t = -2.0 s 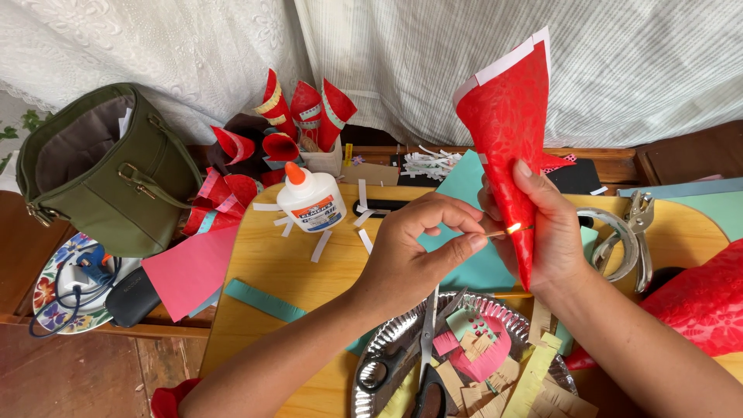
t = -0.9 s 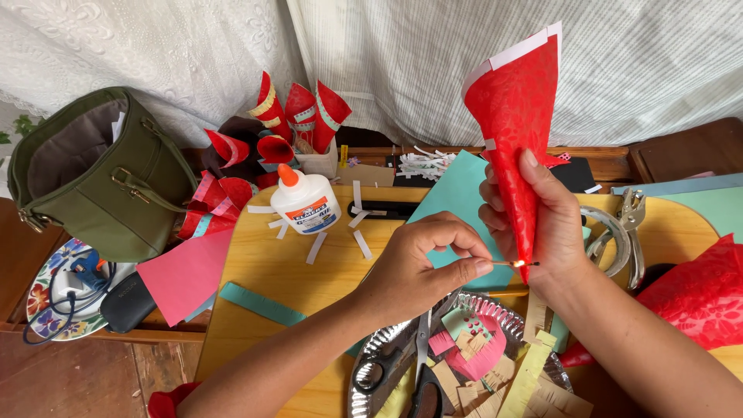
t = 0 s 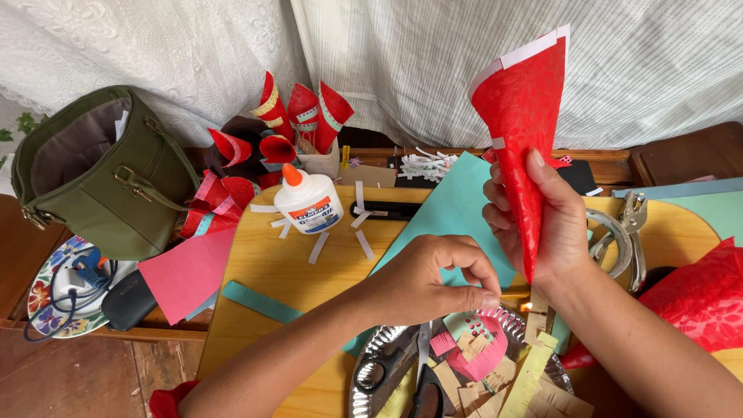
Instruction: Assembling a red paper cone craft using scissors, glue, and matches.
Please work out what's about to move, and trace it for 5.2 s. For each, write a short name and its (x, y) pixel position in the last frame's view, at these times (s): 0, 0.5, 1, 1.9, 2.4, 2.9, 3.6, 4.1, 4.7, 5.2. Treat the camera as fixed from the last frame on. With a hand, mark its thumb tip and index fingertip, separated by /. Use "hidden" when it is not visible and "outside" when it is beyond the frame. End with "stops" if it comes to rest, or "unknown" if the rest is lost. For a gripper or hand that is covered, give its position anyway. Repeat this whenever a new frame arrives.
red paper cone with white strips: (522, 142) (504, 147) (488, 158) (476, 177) (476, 182) (475, 179) (462, 201) (436, 195) (425, 201) (427, 197)
wooden matchstick: (513, 305) (494, 255) hidden hidden hidden hidden hidden hidden hidden hidden
left hand: (498, 300)/(496, 291) (472, 252)/(472, 249) (403, 242)/(393, 250) (275, 229)/(269, 237) (419, 306)/(405, 246) (485, 353)/(499, 269) (460, 190)/(441, 80) (429, 170)/(429, 71) (422, 145)/(431, 76) (412, 160)/(420, 111)
right hand: (529, 154)/(508, 152) (516, 171)/(486, 171) (503, 182)/(472, 188) (501, 188)/(444, 183) (500, 194)/(445, 188) (499, 193)/(448, 191) (484, 210)/(447, 235) (459, 212)/(448, 271) (429, 244)/(419, 215) (432, 235)/(427, 204)

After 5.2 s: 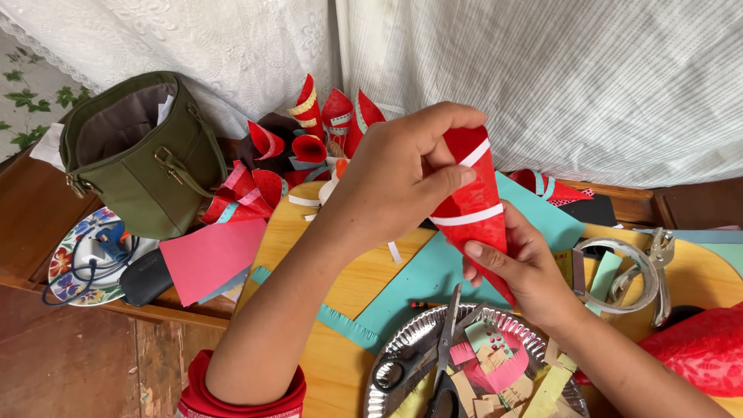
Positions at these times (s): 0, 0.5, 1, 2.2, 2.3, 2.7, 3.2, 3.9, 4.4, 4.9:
red paper cone with white strips: (471, 209) (492, 192) (492, 187) (498, 229) (496, 232) (490, 204) (503, 207) (497, 172) (487, 158) (499, 175)
left hand: (469, 171)/(481, 126) (471, 198)/(497, 117) (473, 151)/(466, 88) (467, 152)/(462, 161) (465, 157)/(459, 170) (444, 115)/(422, 148) (470, 194)/(465, 192) (502, 213)/(483, 203) (489, 181)/(472, 194) (504, 209)/(475, 224)
right hand: (468, 247)/(464, 216) (479, 239)/(477, 205) (499, 237)/(479, 224) (487, 326)/(473, 303) (487, 328)/(470, 306) (494, 267)/(472, 253) (511, 256)/(471, 244) (479, 235)/(505, 173) (483, 233)/(472, 225) (507, 222)/(479, 210)

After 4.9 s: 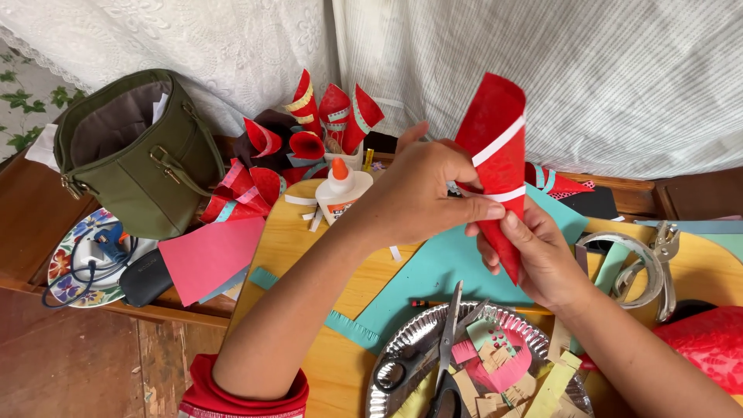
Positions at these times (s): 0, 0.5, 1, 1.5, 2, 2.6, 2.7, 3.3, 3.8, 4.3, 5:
red paper cone with white strips: (498, 168) (512, 167) (508, 180) (481, 288) (471, 278) (487, 255) (484, 259) (469, 265) (472, 262) (470, 270) (472, 285)
left hand: (503, 203)/(474, 219) (498, 179)/(472, 186) (485, 166)/(470, 185) (525, 227)/(506, 239) (503, 215)/(493, 228) (516, 172)/(474, 201) (526, 201)/(505, 212) (514, 204)/(473, 222) (504, 201)/(491, 187) (524, 228)/(507, 241) (522, 229)/(503, 246)
right hand: (507, 215)/(478, 204) (503, 214)/(487, 205) (525, 214)/(508, 173) (536, 232)/(534, 239) (534, 233)/(526, 242) (546, 227)/(538, 233) (543, 230)/(533, 235) (541, 229)/(531, 240) (545, 232)/(539, 237) (544, 233)/(521, 237) (531, 243)/(525, 256)

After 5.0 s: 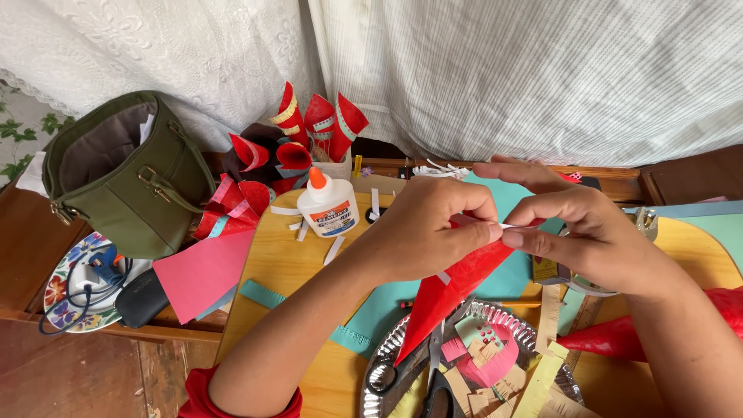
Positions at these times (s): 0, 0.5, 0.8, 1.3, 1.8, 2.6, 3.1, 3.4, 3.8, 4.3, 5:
red paper cone with white strips: (453, 282) (464, 267) (471, 292) (459, 279) (462, 280) (474, 282) (476, 271) (481, 278) (487, 275) (485, 257) (487, 189)
left hand: (496, 224)/(479, 242) (469, 218)/(464, 197) (514, 232)/(506, 226) (497, 203)/(482, 212) (486, 176)/(470, 200) (519, 219)/(490, 202) (499, 222)/(468, 231) (516, 242)/(481, 241) (489, 247)/(462, 248) (478, 234)/(461, 242) (480, 209)/(464, 212)
right hand: (508, 238)/(503, 251) (540, 232)/(526, 247) (526, 246)/(522, 258) (511, 229)/(498, 226) (496, 240)/(488, 240) (501, 252)/(484, 240) (510, 263)/(500, 260) (501, 254)/(494, 263) (490, 250)/(486, 266) (495, 234)/(484, 236) (478, 232)/(474, 198)

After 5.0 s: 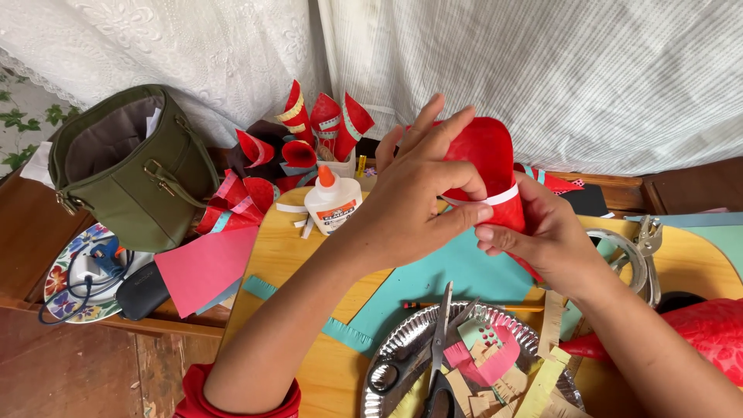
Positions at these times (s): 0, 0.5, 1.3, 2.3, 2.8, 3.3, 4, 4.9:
red paper cone with white strips: (493, 192) (509, 174) (485, 251) (462, 217) (573, 174) (588, 179) (546, 210) (535, 257)
pink fringed paper strip: (499, 366) (499, 366) (499, 366) (499, 366) (499, 366) (505, 314) (518, 211) (494, 286)
left hand: (487, 211)/(471, 214) (468, 193)/(472, 174) (494, 213)/(488, 219) (458, 173)/(463, 123) (477, 181)/(472, 139) (496, 370)/(501, 373) (500, 214)/(485, 218) (531, 231)/(508, 220)
right hand: (483, 234)/(480, 200) (489, 221)/(497, 189) (534, 217)/(524, 135) (582, 179)/(530, 183) (635, 166)/(631, 144) (644, 140)/(629, 112) (582, 179)/(586, 163) (533, 220)/(542, 176)

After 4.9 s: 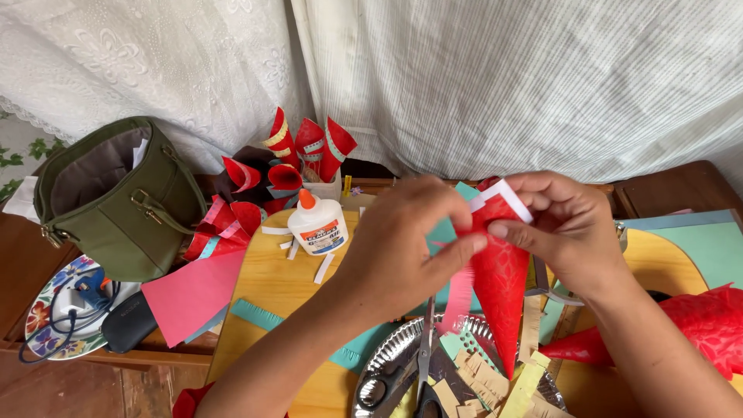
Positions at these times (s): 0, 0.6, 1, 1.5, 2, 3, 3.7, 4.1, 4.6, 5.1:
red paper cone with white strips: (499, 267) (500, 245) (482, 191) (470, 199) (466, 186) (453, 191) (446, 202) (451, 202) (452, 193) (453, 185)
pink fringed paper strip: (460, 296) (455, 333) stops
left hand: (484, 243)/(464, 234) (437, 196)/(427, 182) (465, 203)/(451, 167) (460, 229)/(460, 222) (456, 209)/(445, 177) (455, 216)/(446, 175) (463, 216)/(451, 185) (466, 227)/(452, 200) (464, 209)/(436, 152) (478, 218)/(418, 125)
right hand: (495, 233)/(500, 192) (533, 244)/(471, 194) (460, 237)/(492, 164) (482, 255)/(458, 214) (461, 259)/(456, 215) (448, 254)/(460, 178) (475, 236)/(480, 222) (478, 231)/(480, 228) (481, 225)/(482, 223) (494, 228)/(497, 225)

